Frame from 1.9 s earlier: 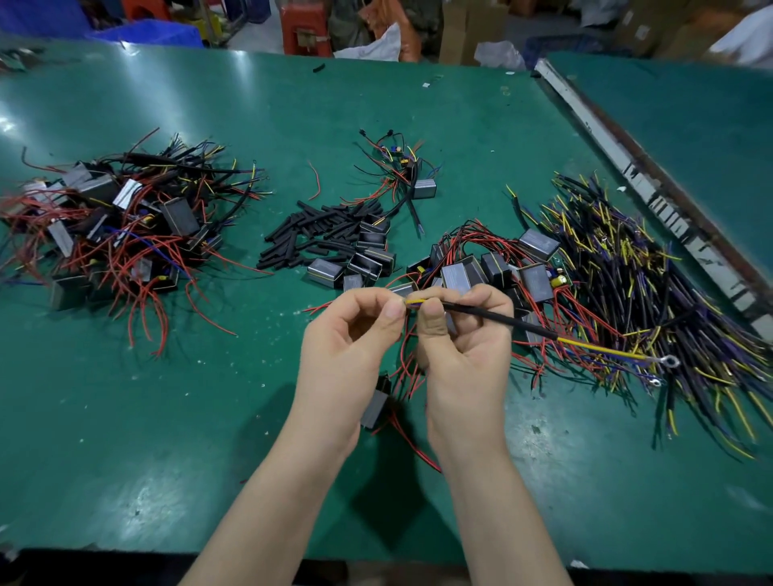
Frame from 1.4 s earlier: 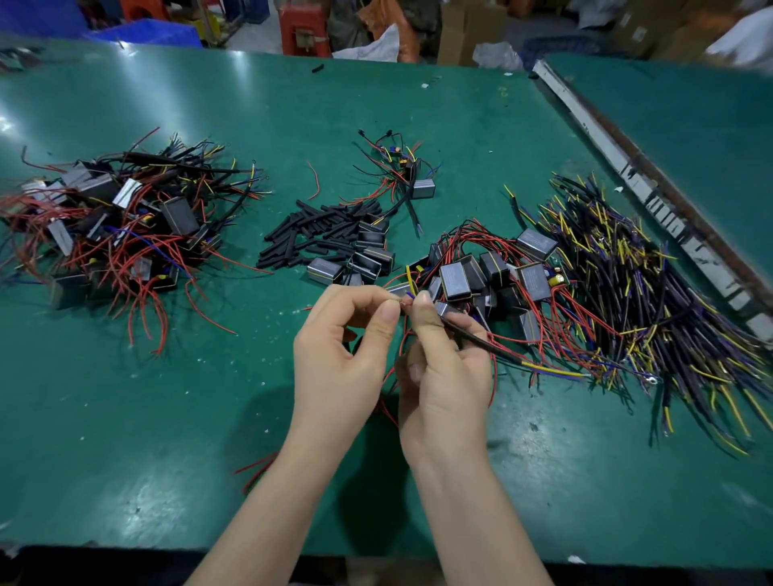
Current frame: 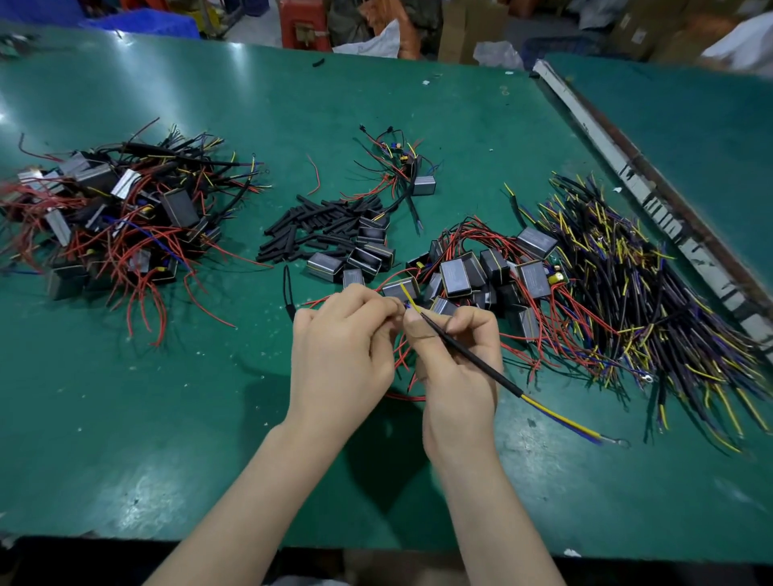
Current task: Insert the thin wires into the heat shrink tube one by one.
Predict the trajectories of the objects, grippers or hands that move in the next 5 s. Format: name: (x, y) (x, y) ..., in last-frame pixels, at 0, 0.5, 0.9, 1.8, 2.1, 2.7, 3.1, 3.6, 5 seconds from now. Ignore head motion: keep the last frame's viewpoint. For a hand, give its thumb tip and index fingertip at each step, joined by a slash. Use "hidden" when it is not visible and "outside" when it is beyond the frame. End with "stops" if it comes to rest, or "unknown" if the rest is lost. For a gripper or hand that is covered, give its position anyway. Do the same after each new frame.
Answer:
black-sleeved cable with yellow and purple wires: (489, 370) (516, 360) (528, 357) (559, 362) (554, 347) (559, 344) (540, 342) (533, 357) (550, 371)
left hand: (381, 324)/(398, 320) (379, 293)/(396, 292) (434, 309)/(438, 316) (441, 314)/(445, 329) (433, 303)/(437, 320) (434, 313)/(441, 324) (416, 317)/(424, 327) (409, 316)/(423, 325) (426, 299)/(436, 301)
right hand: (409, 315)/(451, 327) (434, 313)/(458, 318) (431, 327)/(455, 324) (455, 317)/(440, 355) (451, 309)/(443, 346) (457, 313)/(437, 351) (434, 317)/(424, 347) (432, 320)/(420, 344) (463, 315)/(447, 332)

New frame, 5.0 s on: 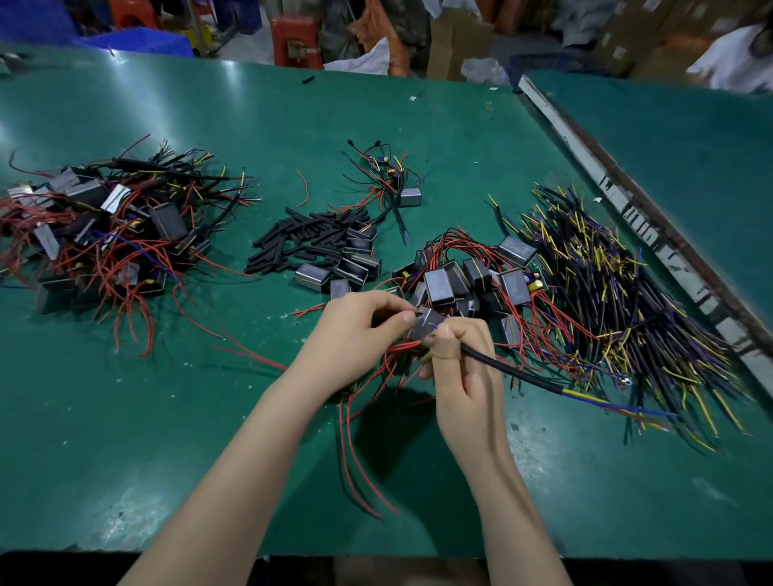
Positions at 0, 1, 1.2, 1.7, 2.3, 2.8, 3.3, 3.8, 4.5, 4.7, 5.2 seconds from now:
black-sleeved cable with yellow and purple wires: (527, 378) (517, 363) (512, 363) (510, 350) (480, 313) (463, 366) (451, 400) (499, 388) (490, 388) (488, 388) (493, 405)
metal-cased module with red wires: hidden hidden hidden hidden hidden (285, 438) hidden hidden (324, 448) (320, 448) hidden
left hand: (410, 310)/(419, 312) (407, 324)/(414, 325) (406, 321)/(409, 323) (398, 318)/(401, 329) (386, 348)/(368, 348) (386, 355)/(390, 358) (386, 356)/(383, 366) (388, 349)/(395, 357) (391, 344)/(389, 338) (387, 347)/(386, 333) (394, 343)/(401, 341)
right hand: (443, 325)/(429, 342) (425, 324)/(412, 334) (421, 323)/(408, 332) (407, 324)/(398, 338) (402, 349)/(395, 362) (403, 355)/(401, 357) (398, 361)/(393, 361) (411, 342)/(403, 348) (398, 344)/(388, 344) (395, 346)/(386, 344) (407, 348)/(397, 345)

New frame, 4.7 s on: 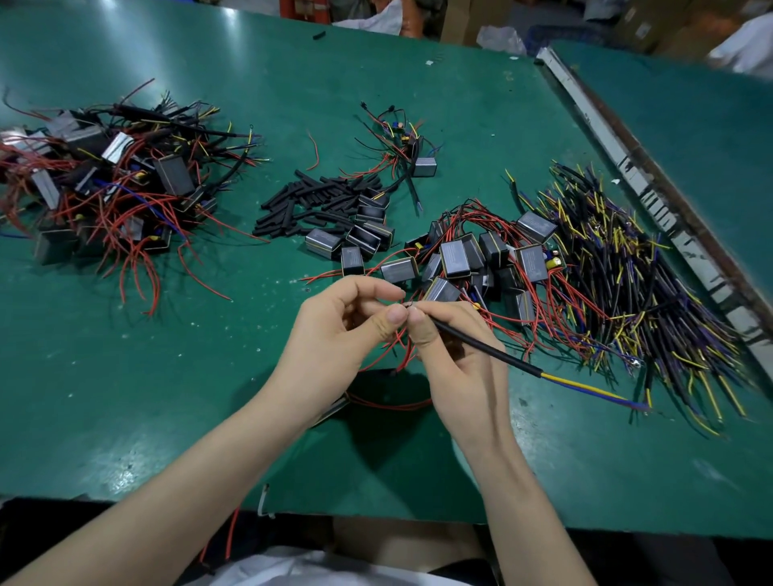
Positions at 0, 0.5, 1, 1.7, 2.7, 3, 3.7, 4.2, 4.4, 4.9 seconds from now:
black-sleeved cable with yellow and purple wires: (507, 358) (511, 374) (498, 365) (442, 308) (453, 224) (473, 233) (438, 230) (495, 229) (498, 228) (505, 246)
metal-cased module with red wires: (333, 408) hidden hidden (313, 397) (294, 351) (300, 354) (312, 362) (322, 367) stops
left hand: (406, 311)/(405, 297) (412, 308)/(420, 305) (400, 309)/(407, 308) (396, 302)/(398, 310) (385, 288)/(387, 288) (380, 288)/(388, 290) (379, 288)/(393, 291) (393, 285)/(409, 298) (404, 282)/(418, 315) (398, 297)/(410, 310)
right hand: (413, 311)/(403, 308) (425, 314)/(414, 311) (424, 323)/(411, 318) (414, 307)/(413, 302) (400, 286)/(395, 294) (397, 286)/(392, 295) (399, 300)/(399, 309) (423, 285)/(417, 298) (424, 290)/(421, 300) (418, 284)/(411, 292)

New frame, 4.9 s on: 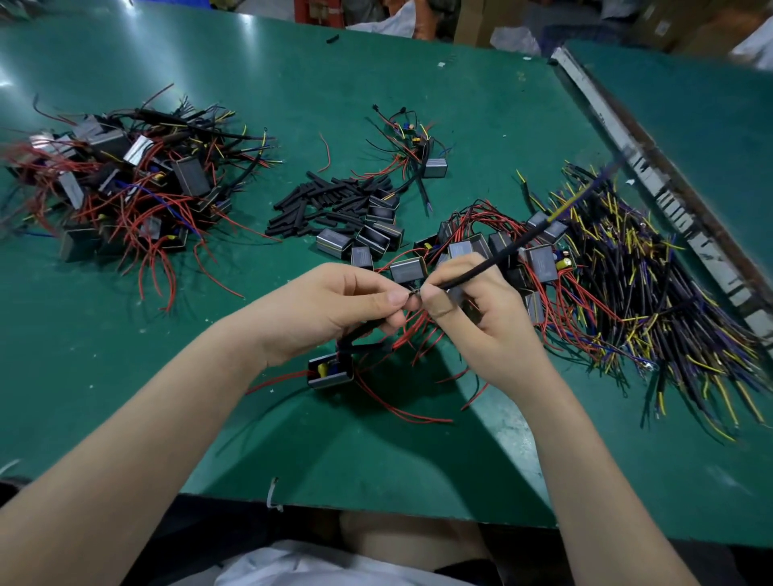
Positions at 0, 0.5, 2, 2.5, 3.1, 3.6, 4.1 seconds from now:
black-sleeved cable with yellow and purple wires: (513, 248) (469, 229) (480, 244) (488, 251) (475, 259) (455, 256) (454, 258)
metal-cased module with red wires: (330, 370) hidden (349, 363) (349, 366) (360, 361) stops
left hand: (406, 297)/(418, 310) (408, 299)/(392, 307) (402, 277)/(419, 268) (408, 297)/(414, 303) (407, 296)/(418, 296) (404, 296)/(413, 293) (402, 290)/(412, 286)
right hand: (426, 285)/(419, 293) (427, 299)/(421, 316) (422, 292)/(405, 305) (423, 291)/(414, 307) (426, 287)/(424, 314) (416, 297)/(416, 321) (416, 296)/(420, 319)

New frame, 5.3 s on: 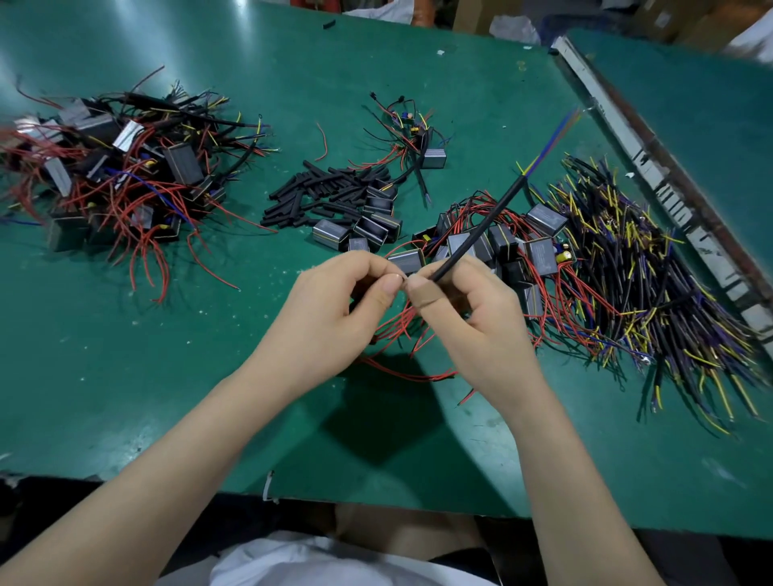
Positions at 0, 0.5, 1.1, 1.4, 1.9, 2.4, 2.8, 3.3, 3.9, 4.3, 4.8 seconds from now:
black-sleeved cable with yellow and purple wires: (495, 214) (499, 220) (504, 225) (498, 225) (487, 258) (483, 298) (503, 243) (496, 231) (502, 252) (523, 261) (526, 263)
metal-cased module with red wires: hidden (337, 362) (335, 372) (339, 390) (338, 415) (313, 428) (314, 413) (332, 380) (331, 381) (338, 376) hidden
short black heat shrink tube: hidden hidden (343, 339) (347, 339) (340, 350) (328, 348) (337, 344) hidden hidden hidden hidden
left hand: (400, 275)/(404, 286) (394, 279)/(400, 292) (390, 275)/(400, 296) (391, 284)/(396, 306) (391, 288)/(393, 295) (393, 295)/(395, 304) (406, 294)/(407, 299) (404, 291)/(399, 292) (405, 272)/(402, 295) (403, 294)/(409, 313) (404, 281)/(399, 289)
right hand: (413, 278)/(410, 285) (415, 280)/(409, 288) (413, 276)/(404, 282) (409, 280)/(403, 284) (409, 280)/(406, 277) (406, 288)/(404, 289) (420, 280)/(415, 285) (419, 286)/(417, 299) (420, 288)/(418, 288) (431, 279)/(420, 276) (415, 282)/(415, 296)

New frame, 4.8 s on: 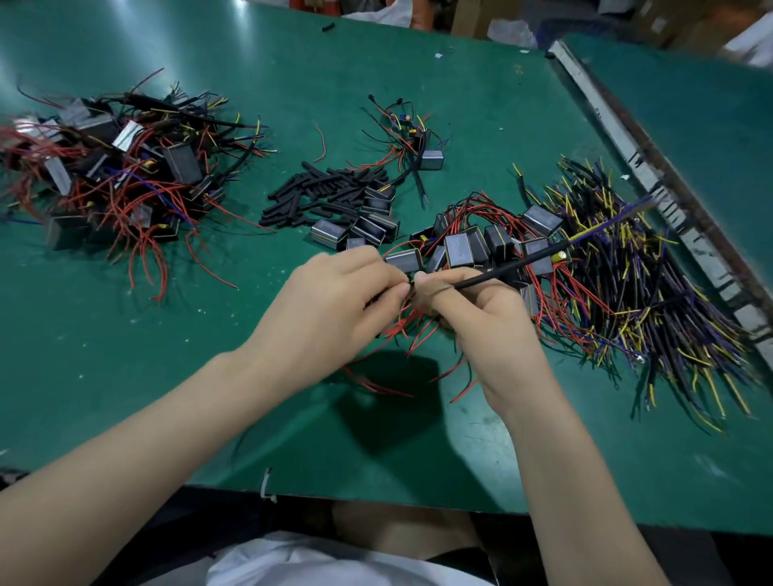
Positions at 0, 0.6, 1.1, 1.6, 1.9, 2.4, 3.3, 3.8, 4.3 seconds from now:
black-sleeved cable with yellow and purple wires: (522, 262) (493, 265) (519, 212) (511, 232) (519, 231) (520, 204) (532, 236) (554, 222) (564, 239)
metal-cased module with red wires: hidden hidden (343, 363) (340, 348) (338, 340) (336, 342) (347, 343) (366, 339) hidden
short black heat shrink tube: hidden hidden (363, 315) (370, 305) (373, 299) (408, 275) (416, 267) (416, 272) (426, 268)
left hand: (403, 280)/(397, 287) (397, 262)/(386, 267) (418, 288)/(417, 309) (425, 286)/(421, 288) (356, 307)/(368, 301) (400, 285)/(405, 279) (381, 313)/(380, 290) (386, 292)/(388, 291) (423, 282)/(420, 272)
right hand: (413, 281)/(413, 294) (417, 263)/(403, 280) (437, 262)/(413, 261) (442, 260)/(427, 278) (441, 260)/(437, 253) (430, 259)/(436, 239) (470, 243)/(460, 255) (475, 238)/(467, 244) (465, 244)/(459, 243)

